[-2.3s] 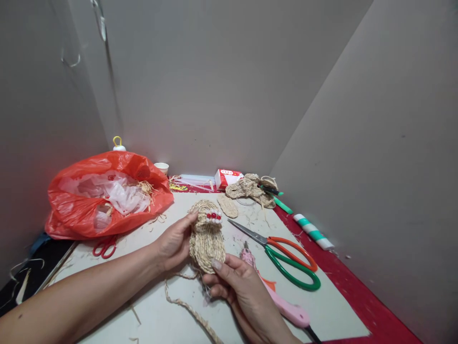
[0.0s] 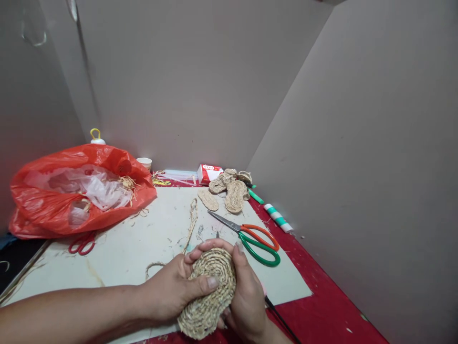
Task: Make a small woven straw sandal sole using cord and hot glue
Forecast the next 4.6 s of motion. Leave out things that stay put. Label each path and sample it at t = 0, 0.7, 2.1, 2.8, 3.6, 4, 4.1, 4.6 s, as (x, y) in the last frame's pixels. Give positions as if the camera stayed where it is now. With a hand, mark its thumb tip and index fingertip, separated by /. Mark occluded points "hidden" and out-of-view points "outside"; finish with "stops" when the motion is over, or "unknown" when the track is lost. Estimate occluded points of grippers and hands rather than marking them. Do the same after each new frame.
woven straw sandal sole: (208, 291) (197, 259) (200, 266) (212, 270) (225, 277) (215, 275) (212, 283) (193, 268)
left hand: (221, 280)/(226, 283) (209, 253)/(211, 265) (212, 261)/(213, 265) (220, 275)/(217, 283) (225, 273)/(223, 283) (208, 260)/(206, 288) (206, 265)/(209, 301) (171, 274)/(179, 282)
right hand: (235, 240)/(207, 248) (217, 252)/(209, 235) (215, 247)/(194, 245) (234, 237)/(210, 230) (267, 244)/(226, 218) (248, 270)/(214, 239) (229, 290)/(207, 257) (209, 252)/(197, 238)

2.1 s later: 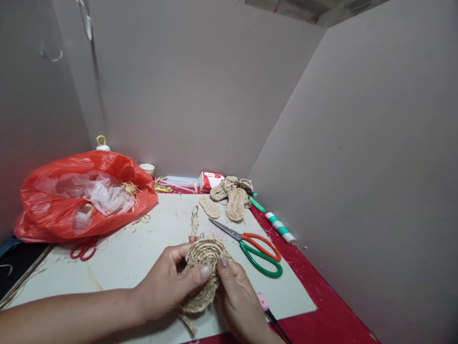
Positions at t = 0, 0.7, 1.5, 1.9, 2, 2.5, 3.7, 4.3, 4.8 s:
woven straw sandal sole: (202, 274) (213, 278) (227, 285) (217, 283) (214, 291) (195, 276) (179, 285) stops
left hand: (214, 269)/(215, 273) (221, 283)/(219, 292) (227, 282)/(224, 292) (210, 268)/(208, 296) (208, 273)/(211, 309) (174, 280)/(181, 289) (165, 293)/(162, 301) (166, 288)/(160, 301) (166, 285)/(163, 287)
right hand: (217, 255)/(196, 252) (236, 245)/(212, 237) (268, 253)/(227, 226) (249, 279)/(216, 247) (231, 299)/(209, 264) (211, 260)/(199, 246) (185, 286)/(196, 311) (183, 286)/(202, 312) (185, 281)/(203, 309)

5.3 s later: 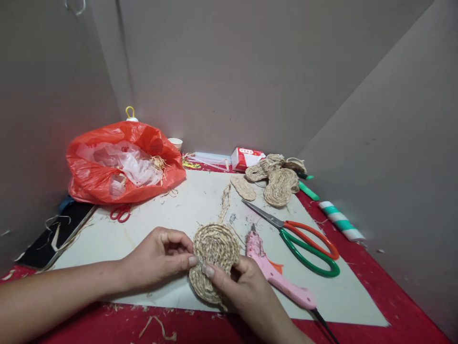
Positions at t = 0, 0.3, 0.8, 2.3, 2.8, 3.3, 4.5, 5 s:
woven straw sandal sole: (214, 263) (213, 265) (211, 261) (213, 267) (211, 277) (209, 276) (205, 272) (206, 276)
left hand: (200, 263)/(192, 266) (201, 264)/(192, 267) (196, 260)/(191, 269) (196, 266)/(191, 269) (192, 284)/(187, 291) (199, 284)/(186, 292) (210, 330)/(219, 258) (208, 338)/(218, 244)
right hand: (201, 271)/(202, 274) (203, 271)/(207, 285) (198, 265)/(191, 268) (210, 264)/(203, 285) (202, 281)/(194, 291) (197, 278)/(193, 299) (210, 315)/(217, 251) (211, 302)/(215, 254)

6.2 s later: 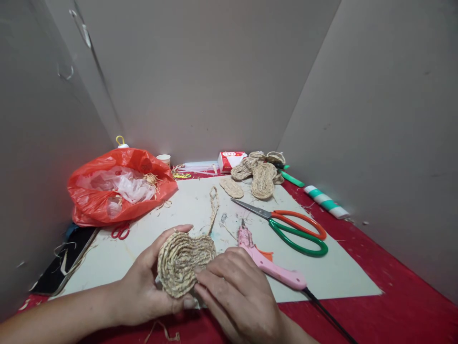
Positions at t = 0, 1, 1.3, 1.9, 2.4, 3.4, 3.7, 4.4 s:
woven straw sandal sole: (185, 262) (181, 245) (185, 253) (186, 261) (186, 258) (185, 257) (187, 255) (189, 258)
left hand: (192, 307)/(187, 231) (180, 248)/(176, 235) (182, 255)/(178, 245) (185, 261)/(182, 256) (185, 259)/(181, 253) (185, 257)/(189, 250) (185, 253)/(188, 269) (188, 256)/(190, 273)
right hand: (206, 280)/(196, 279) (210, 277)/(197, 275) (195, 263)/(202, 277) (190, 265)/(199, 280) (191, 265)/(198, 278) (194, 260)/(202, 277) stops

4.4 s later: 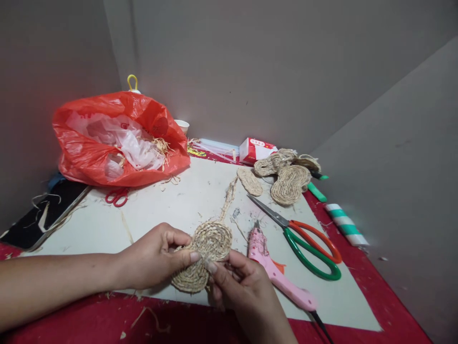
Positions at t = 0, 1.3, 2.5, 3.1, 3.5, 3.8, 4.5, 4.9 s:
woven straw sandal sole: (203, 256) (202, 256) (209, 249) (225, 286) (202, 249) (203, 251) (215, 238) (208, 245)
left hand: (209, 260)/(202, 276) (208, 251)/(208, 276) (199, 257)/(221, 259) (195, 237)/(203, 271) (192, 239)/(205, 232) (195, 249)/(210, 241) (241, 301)/(229, 243) (220, 266)/(218, 240)
right hand: (207, 261)/(210, 276) (210, 256)/(212, 272) (213, 257)/(212, 263) (245, 279)/(255, 270) (252, 254)/(253, 225) (218, 281)/(205, 258) (220, 271)/(210, 260) (216, 290)/(214, 257)

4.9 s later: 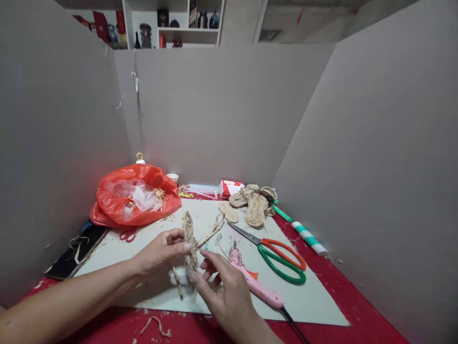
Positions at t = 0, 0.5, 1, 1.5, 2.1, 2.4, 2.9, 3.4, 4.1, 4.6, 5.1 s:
woven straw sandal sole: (190, 245) (165, 225) (175, 222) (181, 230) (176, 230) (178, 232) (182, 234) (190, 244) (185, 244) stops
left hand: (192, 248)/(196, 242) (156, 211)/(175, 228) (171, 210)/(185, 224) (177, 219)/(189, 229) (176, 225)/(185, 230) (176, 224)/(187, 231) (184, 238)/(188, 234) (190, 259)/(190, 235) (186, 260)/(186, 239) (187, 258)/(185, 236) (186, 255)/(185, 235)
right hand: (196, 273)/(196, 257) (214, 255)/(216, 281) unknown

